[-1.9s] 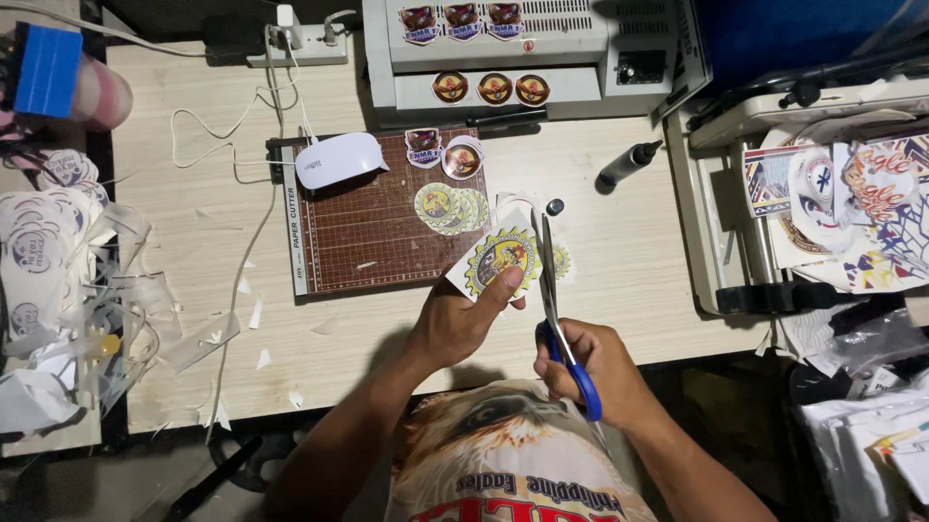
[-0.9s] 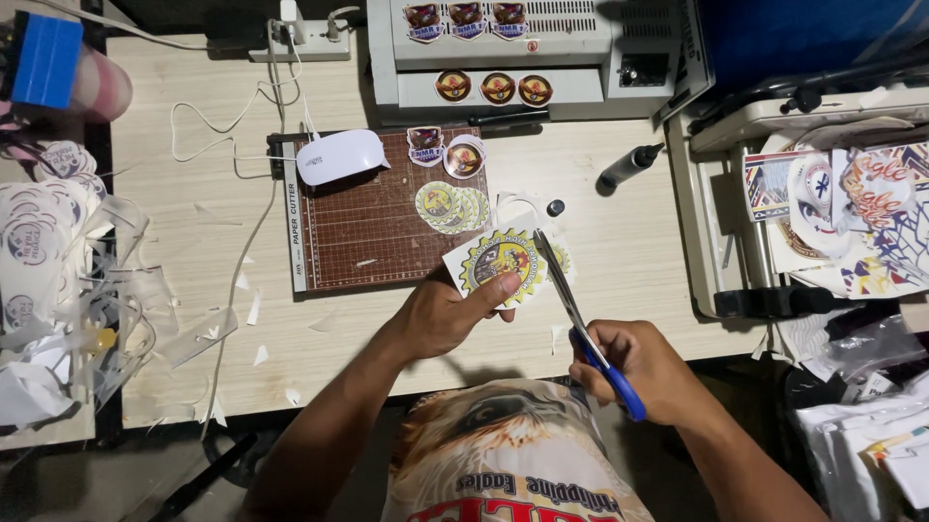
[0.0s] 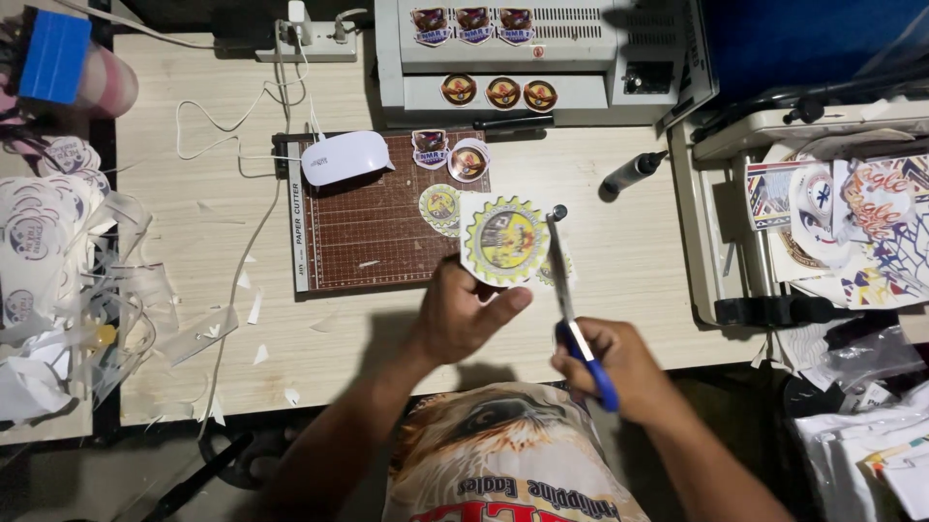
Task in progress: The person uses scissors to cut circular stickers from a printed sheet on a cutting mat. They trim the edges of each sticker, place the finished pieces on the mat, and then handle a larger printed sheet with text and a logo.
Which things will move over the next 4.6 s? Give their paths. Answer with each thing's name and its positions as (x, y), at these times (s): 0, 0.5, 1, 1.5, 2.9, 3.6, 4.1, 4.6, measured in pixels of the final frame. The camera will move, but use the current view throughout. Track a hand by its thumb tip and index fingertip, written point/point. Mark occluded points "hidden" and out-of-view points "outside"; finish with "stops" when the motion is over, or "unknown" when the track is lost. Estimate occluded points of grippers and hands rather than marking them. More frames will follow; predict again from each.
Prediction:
blue-handled scissors: (570, 322) (546, 324) (552, 320) (567, 325) (544, 335) (550, 325) (559, 325) (577, 329)
yellow gear-logo sticker: (505, 241) (509, 260) (510, 263) (507, 264) (491, 250) (509, 268) (502, 266) (500, 269)
left hand: (528, 291)/(527, 269) (520, 270)/(525, 279) (524, 272)/(527, 282) (521, 274)/(522, 282) (509, 259)/(521, 265) (523, 281)/(531, 289) (518, 278)/(521, 296) (516, 283)/(520, 294)
right hand: (548, 363)/(559, 364) (521, 372)/(531, 368) (528, 365)/(537, 365) (553, 373)/(559, 369) (525, 379)/(534, 377) (523, 375)/(531, 368) (547, 373)/(547, 365) (571, 379)/(577, 375)

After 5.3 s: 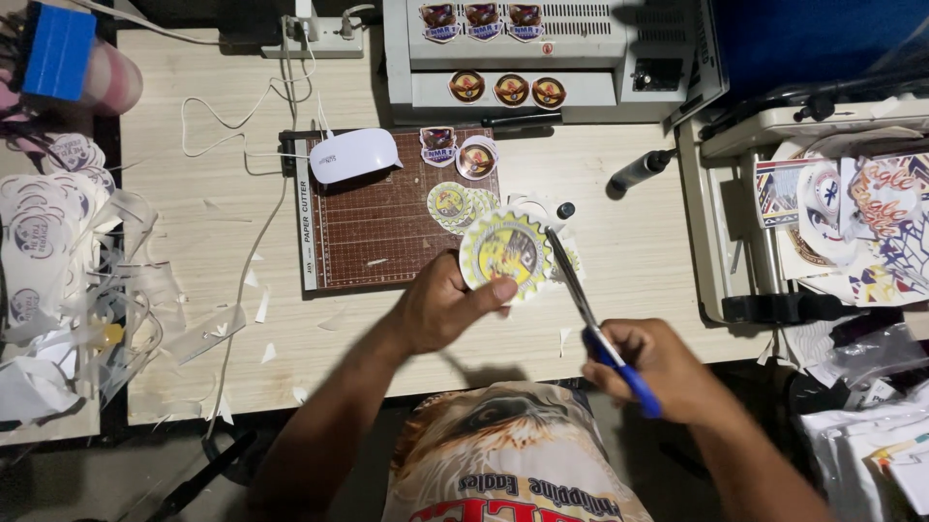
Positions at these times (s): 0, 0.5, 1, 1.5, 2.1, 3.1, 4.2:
blue-handled scissors: (594, 328) (544, 333) (548, 323) (557, 329) (575, 335) (585, 340) (622, 349)
yellow gear-logo sticker: (505, 255) (498, 255) (508, 262) (509, 263) (506, 268) (517, 285) (536, 298)
left hand: (508, 286)/(513, 295) (519, 268)/(525, 277) (525, 272)/(532, 279) (524, 278)/(531, 285) (523, 282)/(525, 296) (527, 302)/(516, 322) (542, 314)/(536, 325)
right hand: (585, 378)/(604, 379) (520, 382)/(532, 378) (522, 373)/(529, 365) (535, 373)/(545, 373) (559, 381)/(572, 381) (572, 393)/(584, 386) (623, 395)/(647, 396)

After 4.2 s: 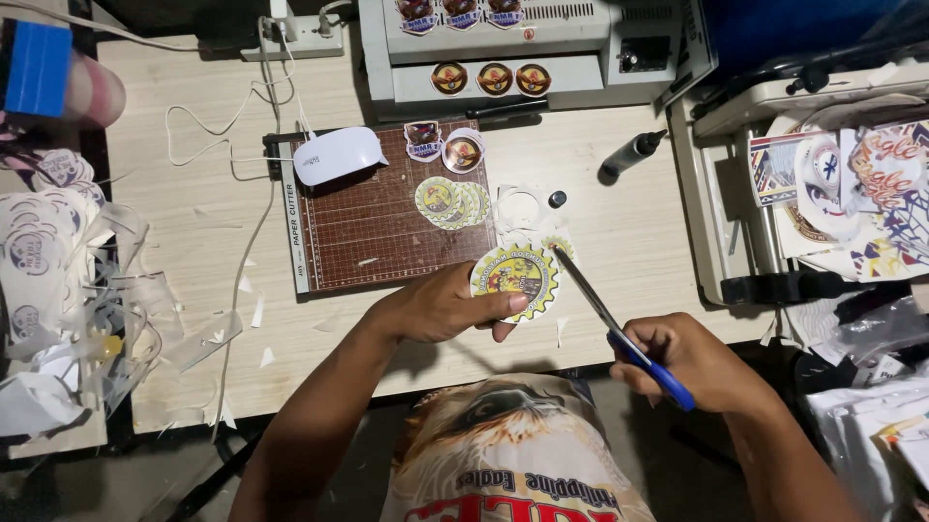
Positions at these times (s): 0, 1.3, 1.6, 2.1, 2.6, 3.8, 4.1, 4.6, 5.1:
blue-handled scissors: (615, 331) (566, 242) (575, 240) (596, 243) (588, 237) (555, 258) (537, 285) (511, 297) (517, 304)
yellow gear-logo sticker: (514, 283) (420, 209) stops
yellow gear-logo sticker: (556, 252) (556, 252) (556, 252) (556, 252) (556, 252) (497, 272) (439, 235) (453, 242) (463, 247)
left hand: (525, 299)/(523, 310) (457, 252)/(443, 230) (485, 300)/(479, 281) (486, 310)/(482, 295) (487, 309)/(484, 297) (505, 288)/(514, 308) (469, 244)/(485, 259) (491, 256)/(497, 262) (499, 261)/(504, 259)
right hand: (617, 377)/(642, 377) (554, 269)/(578, 254) (559, 264)/(583, 254) (564, 268)/(595, 263) (582, 271)/(591, 259) (521, 285)/(539, 274) (511, 329)/(519, 309) (489, 352)/(492, 335) (493, 354)/(498, 344)

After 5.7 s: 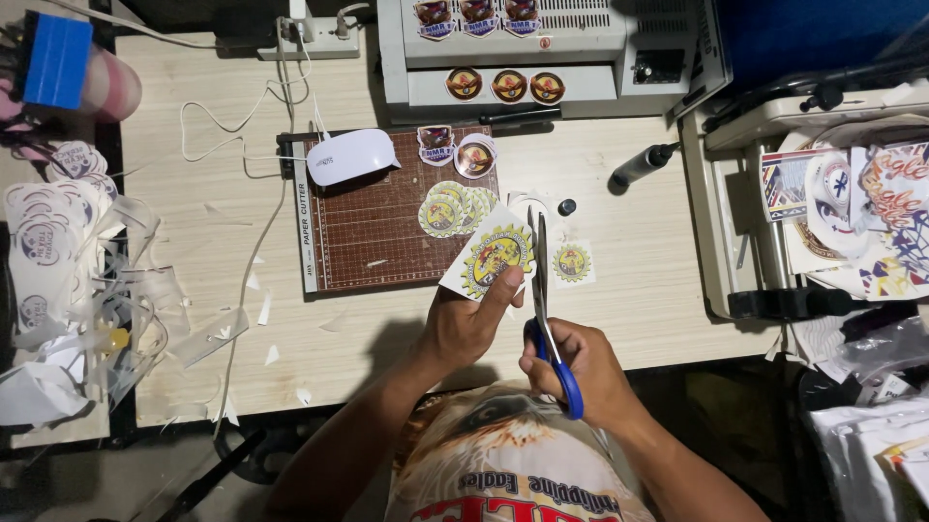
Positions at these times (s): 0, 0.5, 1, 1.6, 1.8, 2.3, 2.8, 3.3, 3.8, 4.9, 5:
blue-handled scissors: (543, 319) (560, 322) (573, 322) (566, 316) (534, 325) (541, 312) (546, 312) (562, 316) (579, 319) (546, 320) (547, 316)
yellow gear-logo sticker: (495, 260) (492, 258) (492, 261) (496, 241) (476, 241) (503, 252) (502, 254) (502, 255) (501, 257) (502, 241) (506, 247)
left hand: (514, 272)/(521, 270) (511, 276)/(515, 282) (508, 277)/(513, 290) (512, 310)/(510, 287) (509, 270)/(513, 263) (517, 269)/(522, 285) (518, 267)/(523, 284) (518, 269)/(518, 293) (512, 277)/(509, 299) (508, 259)/(522, 260) (515, 264)/(525, 262)
right hand: (523, 362)/(531, 363) (544, 368)/(554, 367) (565, 367)/(577, 373) (551, 365)/(562, 368) (521, 370)/(522, 370) (515, 362)/(523, 356) (525, 357)/(530, 359) (545, 361)/(553, 362) (570, 365)/(580, 368) (519, 368)/(531, 367) (522, 365)/(531, 362)

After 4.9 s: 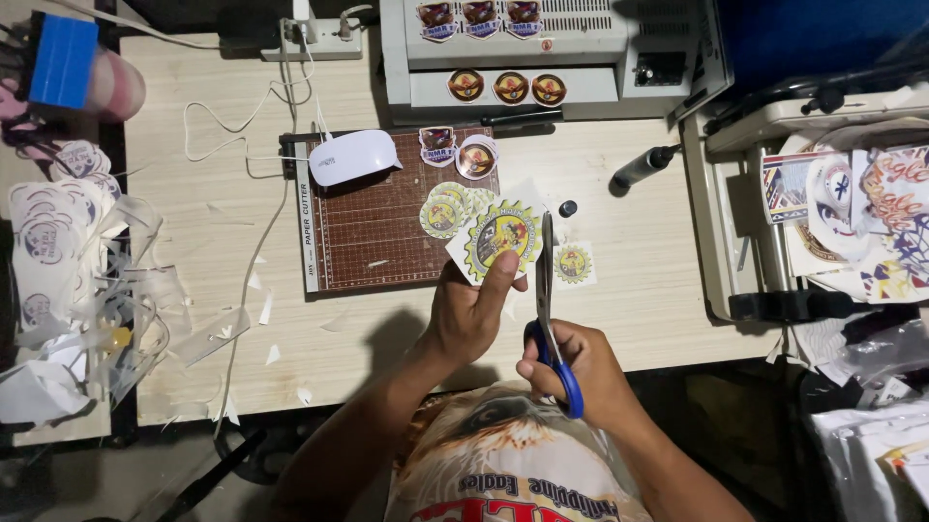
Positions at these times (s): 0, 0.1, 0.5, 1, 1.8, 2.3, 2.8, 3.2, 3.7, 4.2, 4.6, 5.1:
blue-handled scissors: (546, 319) (547, 315) (554, 307) (562, 310) (584, 314) (589, 314) (550, 320) (555, 312) (563, 314) (573, 315) (580, 321) (572, 327)
yellow gear-logo sticker: (502, 239) (507, 245) (515, 256) (510, 251) (501, 254) (507, 243) (498, 242) (507, 249) stops
left hand: (508, 257)/(522, 258) (515, 262)/(525, 260) (523, 270)/(531, 261) (515, 266)/(525, 264) (503, 274)/(503, 296) (498, 280)/(495, 302) (518, 257)/(526, 267) (524, 269)/(527, 279) (521, 267)/(523, 276) (514, 270)/(515, 283) (508, 264)/(517, 261) (505, 255)/(514, 261)
right hand: (519, 367)/(531, 366) (522, 364)/(531, 361) (525, 359)/(533, 349) (540, 354)/(548, 354) (579, 363)/(591, 365) (578, 366)/(598, 370) (525, 366)/(537, 364) (529, 364)/(538, 358) (541, 359)/(552, 361) (563, 363)/(577, 367) (565, 364)/(578, 370) (558, 376)/(565, 375)

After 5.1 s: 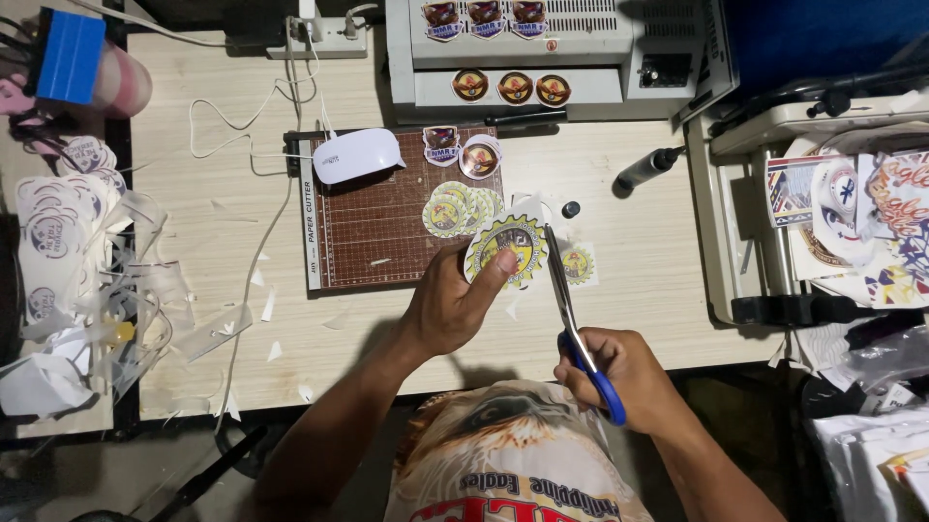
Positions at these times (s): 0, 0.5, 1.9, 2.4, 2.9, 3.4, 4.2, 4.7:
blue-handled scissors: (573, 328) (570, 328) (591, 328) (606, 331) (580, 320) (554, 325) (560, 315) (561, 314)
yellow gear-logo sticker: (507, 254) (512, 261) (511, 272) (509, 280) (512, 245) (509, 249) (515, 258) (518, 264)
left hand: (508, 255)/(517, 261) (514, 266)/(520, 274) (515, 278)/(524, 279) (511, 283)/(527, 278) (520, 298)/(531, 273) (520, 259)/(527, 279) (528, 270)/(533, 271) (531, 278)/(533, 285)
right hand: (560, 376)/(566, 376) (548, 378)/(560, 375) (582, 376)/(595, 376) (603, 378)/(623, 379) (561, 369)/(569, 370) (527, 375)/(540, 370) (533, 368)/(542, 360) (534, 372)/(542, 358)

